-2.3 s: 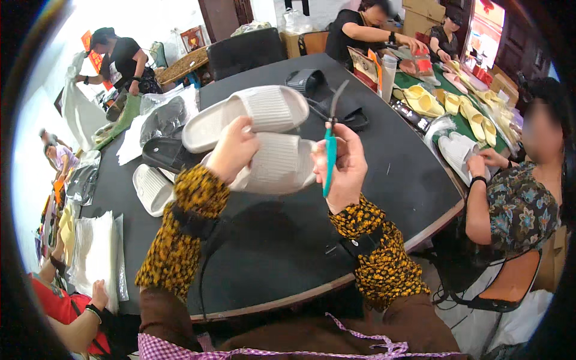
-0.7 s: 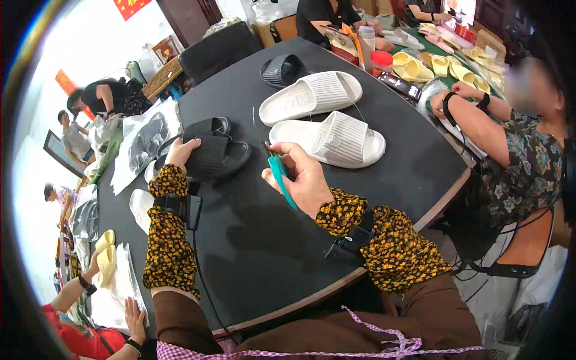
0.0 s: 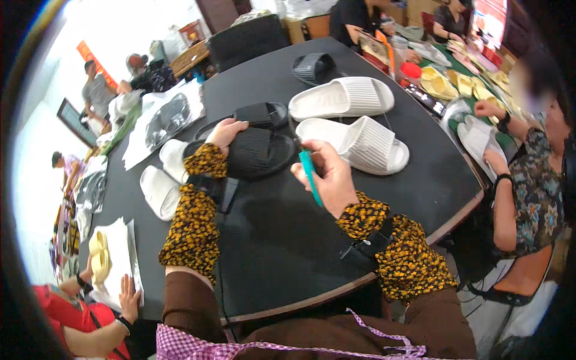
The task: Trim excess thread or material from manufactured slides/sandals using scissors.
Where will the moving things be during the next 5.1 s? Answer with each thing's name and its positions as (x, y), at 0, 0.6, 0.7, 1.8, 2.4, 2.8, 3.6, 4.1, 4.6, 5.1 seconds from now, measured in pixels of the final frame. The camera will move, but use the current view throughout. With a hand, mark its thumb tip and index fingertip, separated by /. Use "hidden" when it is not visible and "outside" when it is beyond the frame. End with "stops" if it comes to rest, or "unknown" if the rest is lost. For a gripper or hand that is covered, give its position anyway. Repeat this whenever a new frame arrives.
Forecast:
teal-handled scissors: (307, 166) (299, 168) (295, 170) (284, 200) (281, 207) (280, 206) (279, 202) (280, 200) (281, 200) (281, 193)
black ribbed slide: (249, 154) (235, 176) (232, 178) (217, 199) (229, 204) (233, 205) (236, 207) (235, 206) (234, 204) (234, 210)
black ribbed slide: (248, 118) (191, 138) (187, 141) (162, 184) (177, 182) (184, 178) (189, 175) (189, 172) (190, 169) (196, 167)
left hand: (243, 121)/(241, 123) (214, 163)/(206, 147) (214, 171)/(204, 153) (190, 222)/(170, 195) (203, 228)/(182, 194) (210, 228)/(189, 194) (215, 227)/(191, 194) (214, 227)/(190, 193) (212, 226)/(190, 194) (215, 230)/(197, 196)
right hand: (294, 171)/(301, 148) (288, 178)/(294, 153) (286, 181)/(292, 156) (282, 217)/(278, 190) (287, 220)/(277, 196) (279, 219)/(277, 194) (282, 217)/(278, 191) (282, 215)/(279, 189) (285, 211)/(280, 188) (282, 205)/(281, 180)

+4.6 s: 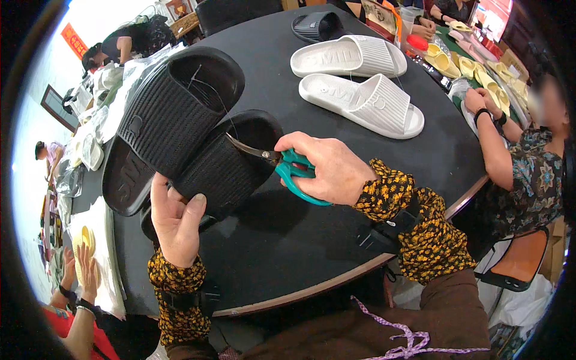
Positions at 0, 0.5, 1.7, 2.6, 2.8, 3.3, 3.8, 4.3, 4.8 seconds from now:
teal-handled scissors: (284, 163) (286, 152) (291, 139) (287, 153) (278, 167) (280, 166) (283, 162) (292, 150) (297, 140)
black ribbed slide: (223, 171) (224, 178) (232, 183) (220, 172) (220, 172) (222, 176) (223, 175) (234, 182) (238, 191)
black ribbed slide: (169, 124) (178, 121) (192, 113) (167, 122) (168, 122) (173, 123) (175, 121) (192, 115) (218, 130)
left hand: (196, 197)/(169, 156) (200, 202)/(177, 159) (217, 209)/(199, 160) (195, 198)/(167, 155) (198, 198)/(169, 155) (204, 201)/(173, 158) (203, 202)/(174, 157) (198, 190)/(181, 154) (168, 179)/(170, 155)
right hand: (288, 176)/(283, 148) (287, 168)/(286, 136) (289, 160)/(291, 121) (280, 165)/(271, 153) (275, 177)/(260, 176) (279, 159)/(259, 177) (282, 152)/(265, 170) (283, 152)/(274, 160) (287, 144)/(278, 150)

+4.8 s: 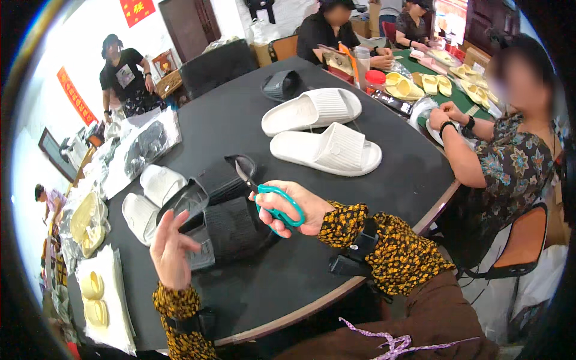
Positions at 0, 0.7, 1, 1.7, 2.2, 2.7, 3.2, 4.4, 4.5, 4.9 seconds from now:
teal-handled scissors: (265, 193) (270, 186) (269, 189) (264, 198) (276, 185) (301, 159) (305, 159) (303, 161) (304, 162) (299, 169)
black ribbed slide: (229, 231) (229, 231) (229, 231) (243, 232) (209, 219) (236, 179) (237, 170) (228, 167) (228, 169) (229, 178)
black ribbed slide: (209, 187) (209, 187) (209, 187) (209, 187) (209, 187) (209, 187) (199, 217) (219, 234) (203, 220) (152, 187)
left hand: (173, 231)/(172, 212) (163, 341)/(163, 325) outside/(160, 349) (219, 242)/(218, 241) (237, 229)/(233, 219) (163, 197)/(162, 191) (189, 228)/(177, 212) (206, 236)/(202, 232) (197, 228)/(193, 228) (180, 207)/(176, 209)
right hand: (257, 198)/(254, 203) (260, 191)/(262, 197) (260, 192)/(263, 197) (258, 206)/(263, 193) (264, 193)/(269, 180) (288, 161)/(294, 153) (293, 157)/(297, 155) (293, 158)/(294, 158) (293, 159)/(293, 159) (289, 165)/(291, 165)

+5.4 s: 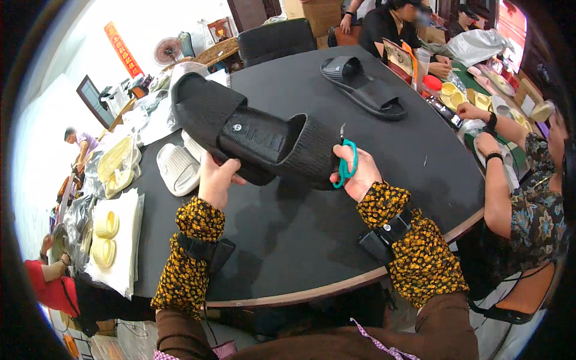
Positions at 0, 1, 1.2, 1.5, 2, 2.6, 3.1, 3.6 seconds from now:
teal-handled scissors: (346, 153) (346, 141) (354, 141) (350, 141) (341, 149) (338, 149) (335, 151) (328, 153)
black ribbed slide: (284, 147) (319, 113) (379, 112) (371, 115) stops
black ribbed slide: (214, 121) (274, 95) (329, 76) (338, 86) stops
pair of white slides: (183, 164) (183, 164) (183, 164) (183, 164) (183, 164) (198, 155) (264, 182) (272, 178)
left hand: (236, 158)/(229, 145) (271, 116)/(269, 119) (327, 117)/(326, 116) (317, 123)/(314, 120) (197, 166)/(195, 162) (218, 173)/(214, 175) (298, 170)/(303, 162) (242, 156)/(245, 160)
right hand: (337, 146)/(337, 149) (334, 141)/(338, 131) (342, 139)/(347, 129) (337, 139)/(341, 131) (328, 147)/(331, 141) (325, 149)/(328, 142) (324, 151)/(326, 144) (318, 155)/(320, 148)

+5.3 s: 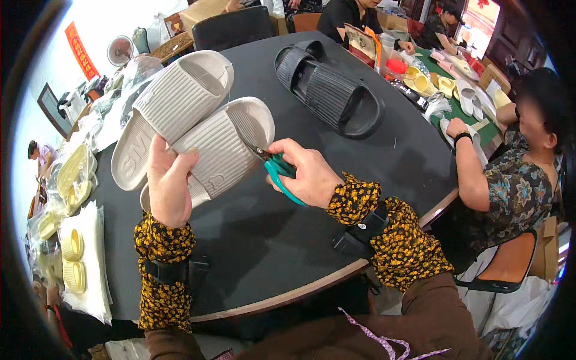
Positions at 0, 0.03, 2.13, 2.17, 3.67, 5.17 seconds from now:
teal-handled scissors: (273, 165) (273, 165) (288, 147) (288, 147) (278, 159) (277, 159)
pair of white slides: (193, 133) (194, 133) (211, 128) (210, 128) (173, 132) (193, 134)
left hand: (192, 153)/(180, 118) (193, 154)/(182, 118) (221, 175)/(224, 144) (221, 175)/(224, 144) (175, 149)/(163, 119) (203, 159)/(191, 121)
right hand: (270, 178)/(272, 154) (271, 177)/(273, 154) (277, 156)/(287, 130) (277, 156)/(286, 131) (271, 172)/(276, 146) (277, 169)/(278, 145)

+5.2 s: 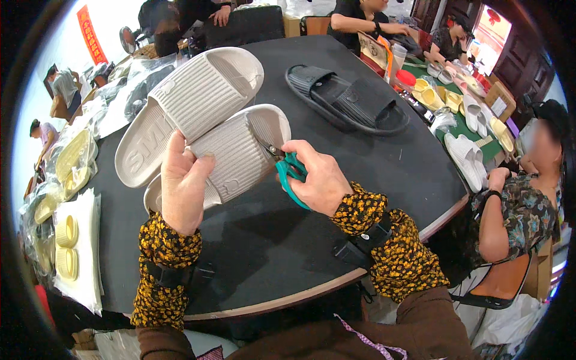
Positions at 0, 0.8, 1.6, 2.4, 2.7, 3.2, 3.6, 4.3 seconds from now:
teal-handled scissors: (284, 164) (289, 155) (295, 149) (300, 148) (303, 147) (304, 143) (339, 136) (331, 138)
pair of white slides: (205, 133) (213, 138) (218, 139) (216, 136) (208, 152) (222, 154) (298, 145) (299, 151)
left hand: (210, 158)/(200, 117) (220, 167)/(216, 125) (222, 171)/(225, 135) (209, 164)/(207, 123) (197, 156)/(198, 121) (215, 160)/(215, 137) (295, 134)/(297, 108) (286, 197)/(279, 151)
right hand: (284, 174)/(287, 149) (285, 166)/(292, 138) (288, 160)/(296, 132) (290, 154)/(301, 131) (289, 155)/(301, 131) (292, 151)/(304, 125) (322, 147)/(334, 116) (317, 146)/(325, 119)

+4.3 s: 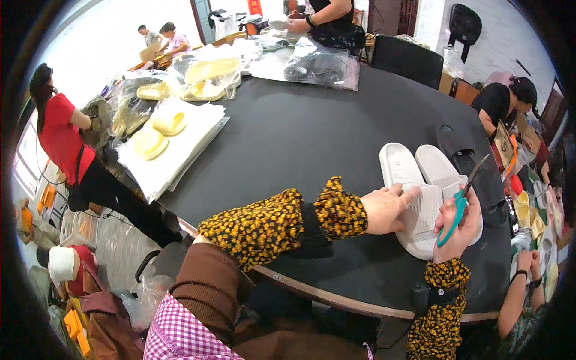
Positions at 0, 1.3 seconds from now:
teal-handled scissors: (459, 202) (447, 193)
pair of white slides: (428, 198) (479, 199)
left hand: (398, 227)/(415, 189) (455, 198)/(463, 181)
right hand: (449, 203)/(462, 186) (437, 197)/(455, 183)

